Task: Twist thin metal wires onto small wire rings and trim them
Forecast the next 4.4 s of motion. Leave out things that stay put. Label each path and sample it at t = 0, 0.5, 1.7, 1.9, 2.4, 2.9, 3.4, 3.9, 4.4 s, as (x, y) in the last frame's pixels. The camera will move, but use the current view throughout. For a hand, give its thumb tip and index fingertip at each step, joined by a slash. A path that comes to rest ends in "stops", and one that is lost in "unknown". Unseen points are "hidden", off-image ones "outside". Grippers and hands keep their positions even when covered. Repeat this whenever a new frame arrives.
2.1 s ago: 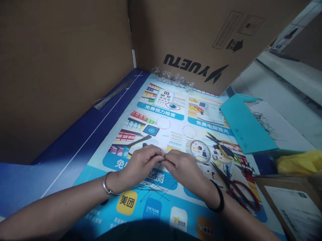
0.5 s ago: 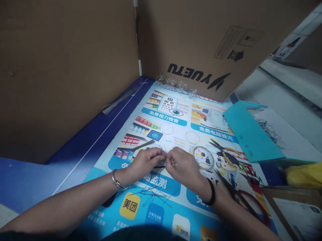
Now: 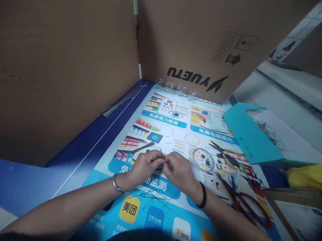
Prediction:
right hand: (168, 163)/(165, 165) (170, 162)/(166, 164) (178, 186)/(178, 193) (175, 186)/(173, 193) (177, 167)/(176, 170) (169, 165)/(167, 167) (162, 190)/(163, 193) (174, 198)/(171, 200) (188, 194)/(186, 196)

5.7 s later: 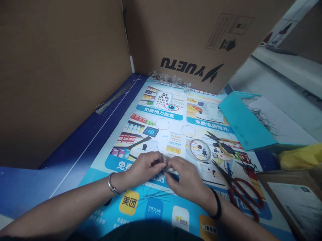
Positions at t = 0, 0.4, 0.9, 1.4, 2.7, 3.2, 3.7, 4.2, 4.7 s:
bundle of thin metal wires: (163, 161) (164, 161) (163, 158) (165, 160) (165, 158) (158, 152) (158, 150) (158, 153) (156, 146)
left hand: (163, 164)/(166, 167) (165, 165)/(167, 167) (163, 159)/(165, 159) (163, 162)/(165, 163) (163, 157)/(165, 160) (164, 157)/(162, 158) (164, 156)/(163, 156) (165, 157)/(164, 161) (163, 152)/(163, 153)
right hand: (169, 172)/(167, 169) (175, 168)/(174, 170) (177, 165)/(174, 165) (175, 171)/(175, 175) (176, 171)/(175, 176) (174, 171)/(171, 173) (173, 171)/(171, 174) (176, 178)/(177, 182) (248, 203)/(237, 186)

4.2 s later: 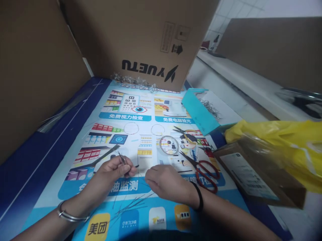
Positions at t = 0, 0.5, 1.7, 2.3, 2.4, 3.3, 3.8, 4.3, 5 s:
bundle of thin metal wires: (123, 161) (121, 155) (215, 112) (230, 102) (230, 103) (211, 98) (131, 145) (135, 153) (134, 153)
red-handled scissors: (199, 167) (201, 168) (223, 153) (239, 129) (240, 128) (245, 135) (212, 185) (200, 191) (200, 191)
left hand: (131, 164)/(132, 167) (129, 159)/(130, 160) (218, 117)/(216, 120) (230, 107)/(228, 110) (230, 107)/(228, 111) (215, 107)/(212, 109) (135, 147)/(134, 149) (135, 154)/(137, 156) (133, 155)/(135, 157)
right hand: (148, 181)/(150, 184) (208, 180)/(200, 168) (220, 144)/(206, 150) (234, 120)/(220, 125) (235, 120)/(221, 125) (220, 133)/(219, 132) (206, 192)/(193, 180) (197, 132)/(198, 131) unknown

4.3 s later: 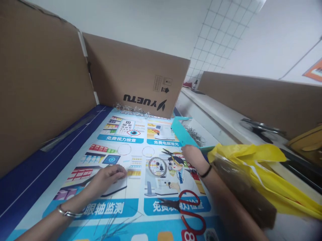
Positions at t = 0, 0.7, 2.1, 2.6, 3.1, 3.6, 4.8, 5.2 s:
bundle of thin metal wires: (124, 171) (123, 172) (132, 172) (125, 169) (125, 168) (121, 166) (133, 172) (137, 174)
left hand: (125, 173)/(126, 176) (123, 173)/(125, 177) (138, 169)/(133, 178) (132, 166)/(131, 175) (132, 164)/(134, 173) (127, 160)/(129, 169) (138, 172)/(136, 184) (141, 177)/(139, 187)

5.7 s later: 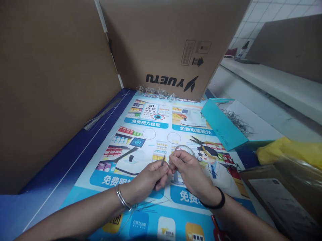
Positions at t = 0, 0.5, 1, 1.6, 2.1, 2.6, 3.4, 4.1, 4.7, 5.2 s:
bundle of thin metal wires: (163, 163) (165, 165) (162, 162) (162, 163) (162, 164) (161, 162) (162, 160) (157, 156) stops
left hand: (168, 165)/(169, 175) (166, 168)/(165, 176) (169, 163)/(170, 173) (171, 168)/(165, 176) (170, 167)/(167, 174) (166, 166)/(161, 174) (163, 165)/(160, 171) (161, 159)/(168, 165) (161, 161)/(156, 168) (160, 159)/(155, 166)
right hand: (172, 157)/(172, 161) (168, 162)/(169, 168) (174, 156)/(175, 162) (171, 156)/(172, 161) (170, 163)/(173, 163) (174, 154)/(177, 161) (172, 163)/(167, 158) (176, 162)/(170, 164) (175, 161)/(170, 163) (177, 162)/(172, 153)

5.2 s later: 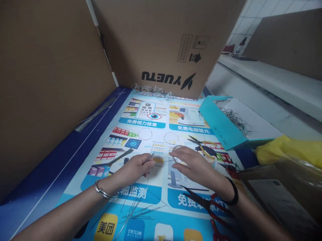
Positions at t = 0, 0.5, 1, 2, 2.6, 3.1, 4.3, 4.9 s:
bundle of thin metal wires: (151, 158) (152, 163) (148, 152) (136, 148) (126, 143) (125, 143) (128, 148) (131, 150)
loose thin wire pieces: (136, 214) (136, 214) (136, 214) (136, 214) (136, 214) (141, 212) (157, 212) (158, 211)
left hand: (156, 162)/(151, 169) (156, 166)/(150, 175) (153, 156)/(149, 166) (139, 150)/(137, 161) (128, 142)/(129, 152) (129, 143)/(130, 152) (132, 147)/(134, 155) (134, 149)/(136, 158)
right hand: (174, 164)/(169, 155) (173, 168)/(170, 172) (222, 149)/(220, 153) (214, 136)/(214, 140) (131, 203)/(126, 204) (150, 196)/(152, 201) (155, 183)/(159, 180) (173, 200)/(169, 204)

